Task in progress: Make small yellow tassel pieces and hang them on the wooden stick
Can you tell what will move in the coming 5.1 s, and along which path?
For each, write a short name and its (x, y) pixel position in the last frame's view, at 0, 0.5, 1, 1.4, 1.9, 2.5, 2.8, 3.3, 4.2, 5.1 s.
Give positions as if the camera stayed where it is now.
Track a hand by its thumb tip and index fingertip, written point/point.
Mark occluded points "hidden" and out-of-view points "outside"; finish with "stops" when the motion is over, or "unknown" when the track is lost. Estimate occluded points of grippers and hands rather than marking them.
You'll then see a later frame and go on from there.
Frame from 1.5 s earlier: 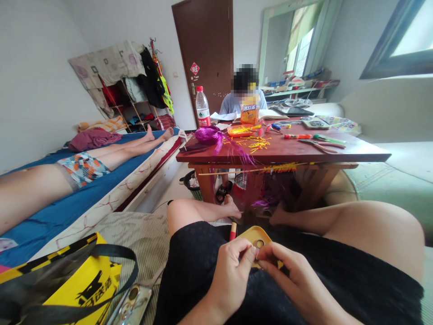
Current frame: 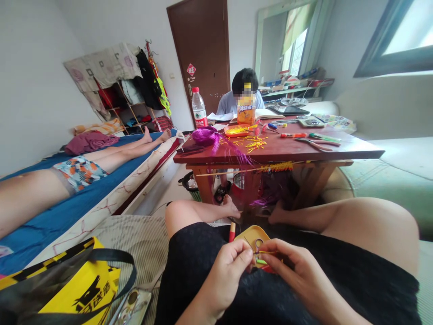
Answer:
red thread spool: (232, 232) (232, 232) (232, 232) (232, 232) (232, 232) (232, 232) (232, 232) (232, 232) (233, 229) (254, 242)
green-handled needle tool: (261, 262) (261, 262) (271, 254) (279, 248) (289, 241) (281, 263) (274, 242) (260, 256) (322, 228) hidden
small yellow tassel piece: (256, 253) (256, 257) (244, 240) (244, 239) (255, 252) (257, 252) (249, 258) (247, 252) (318, 228) (283, 257)
left hand: (254, 249)/(251, 265) (252, 252)/(249, 271) (238, 240)/(237, 256) (237, 241)/(236, 257) (245, 252)/(249, 262) (258, 255)/(260, 262) (247, 254)/(251, 262) (242, 249)/(246, 258) (231, 224)/(228, 222) (280, 270)/(270, 249)
right hand: (260, 256)/(258, 261) (260, 248)/(266, 266) (261, 258)/(263, 258) (251, 254)/(251, 248) (261, 240)/(259, 246) (259, 248)/(257, 256) (264, 248)/(258, 242) (271, 268)/(255, 255) (319, 220)/(307, 219) (292, 250)/(295, 274)

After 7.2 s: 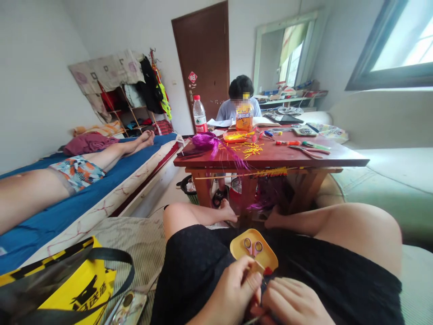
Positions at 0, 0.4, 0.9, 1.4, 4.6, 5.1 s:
red thread spool: (264, 311) outside outside (246, 290) (232, 227) (214, 213)
left hand: (265, 278)/(263, 288) outside outside (250, 257)/(253, 274) (223, 211)/(226, 212) (205, 204)/(207, 203)
right hand: (262, 296)/(272, 316) (253, 281)/(266, 295) (253, 272)/(266, 288) (258, 283)/(267, 299) unknown

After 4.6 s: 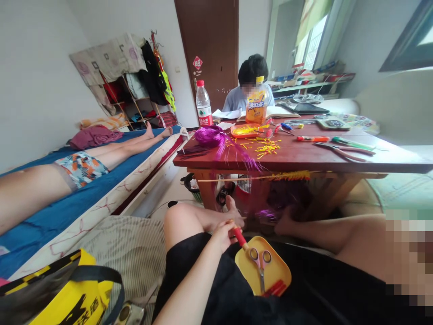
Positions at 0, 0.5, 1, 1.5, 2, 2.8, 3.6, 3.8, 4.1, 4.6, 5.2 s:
red thread spool: (239, 237) (218, 220) (234, 256) (230, 258) stops
green-handled needle tool: hidden hidden (406, 255) (308, 246) hidden hidden (281, 308) stops
pink-handled scissors: (260, 265) (260, 265) (260, 265) (260, 265) (260, 265) (261, 267) (314, 322) outside outside outside outside
small yellow tassel piece: hidden hidden hidden (300, 275) (239, 267) (222, 258) (245, 278) (252, 287) (254, 289) (253, 288) (253, 279)
left hand: (229, 218)/(232, 218) (209, 209)/(212, 207) (233, 217)/(233, 213) (299, 291)/(311, 290) (227, 251)/(224, 256) (218, 244)/(213, 263) (243, 275)/(235, 290) (248, 282)/(239, 298) (251, 286)/(240, 299) (251, 289)/(237, 299) (251, 273)/(248, 288)

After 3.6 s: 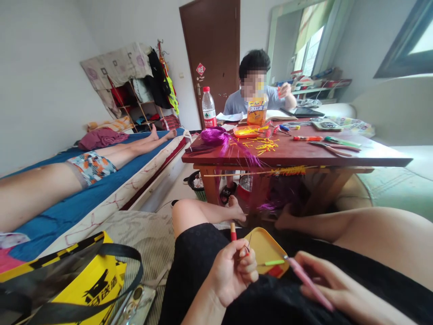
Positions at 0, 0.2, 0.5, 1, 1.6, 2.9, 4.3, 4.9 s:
pink-handled scissors: (303, 277) (279, 285) (278, 285) (276, 286) (273, 278) (275, 263) (264, 249) (264, 249)
small yellow tassel piece: (248, 246) (253, 253) (255, 255) (254, 256) (254, 249) (259, 245) (250, 247) (263, 256)
left hand: (246, 244)/(239, 257) (250, 249)/(243, 263) (253, 252)/(243, 264) (252, 256)/(241, 265) (253, 243)/(250, 257) (259, 233)/(263, 240) (250, 240)/(244, 251) (263, 249)/(262, 262)
right hand: (300, 281)/(300, 278) (278, 297)/(276, 289) (275, 295)/(275, 291) (275, 296)/(267, 288) (267, 280)/(265, 286) (268, 261)/(276, 280) (272, 259)/(269, 261) (265, 257)/(266, 265)

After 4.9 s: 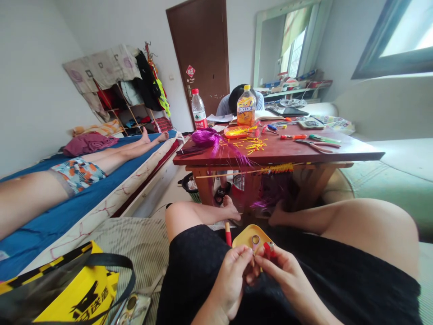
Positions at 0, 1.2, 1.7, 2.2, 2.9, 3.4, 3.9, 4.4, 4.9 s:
red lighter: (268, 252) (263, 257) (263, 261) (263, 261) (263, 262) (264, 262) (263, 262) (264, 259) hidden
left hand: (254, 247)/(254, 260) (250, 250)/(247, 264) (253, 250)/(250, 264) (254, 250)/(252, 265) (254, 250)/(252, 264) (255, 251)/(252, 264) (255, 250)/(253, 262) (254, 249)/(252, 264) (245, 253)/(249, 271)
right hand: (256, 255)/(258, 263) (265, 252)/(257, 269) (263, 247)/(268, 278) (263, 249)/(266, 273) (264, 251)/(265, 273) (264, 251)/(266, 273) (264, 250)/(265, 273) (267, 250)/(263, 268) (268, 266)/(259, 262)

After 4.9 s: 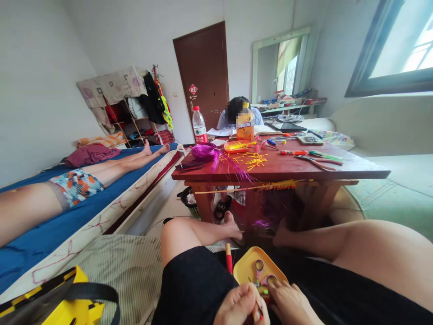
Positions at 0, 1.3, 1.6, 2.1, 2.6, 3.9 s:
left hand: (250, 290)/(255, 313) (247, 278)/(251, 299) (262, 291)/(262, 301) (260, 290)/(257, 298) stops
right hand: (276, 301)/(266, 295) (264, 280)/(267, 292) (262, 291)/(267, 303) (263, 290)/(259, 292) (265, 288)/(263, 298) (264, 291)/(265, 300)

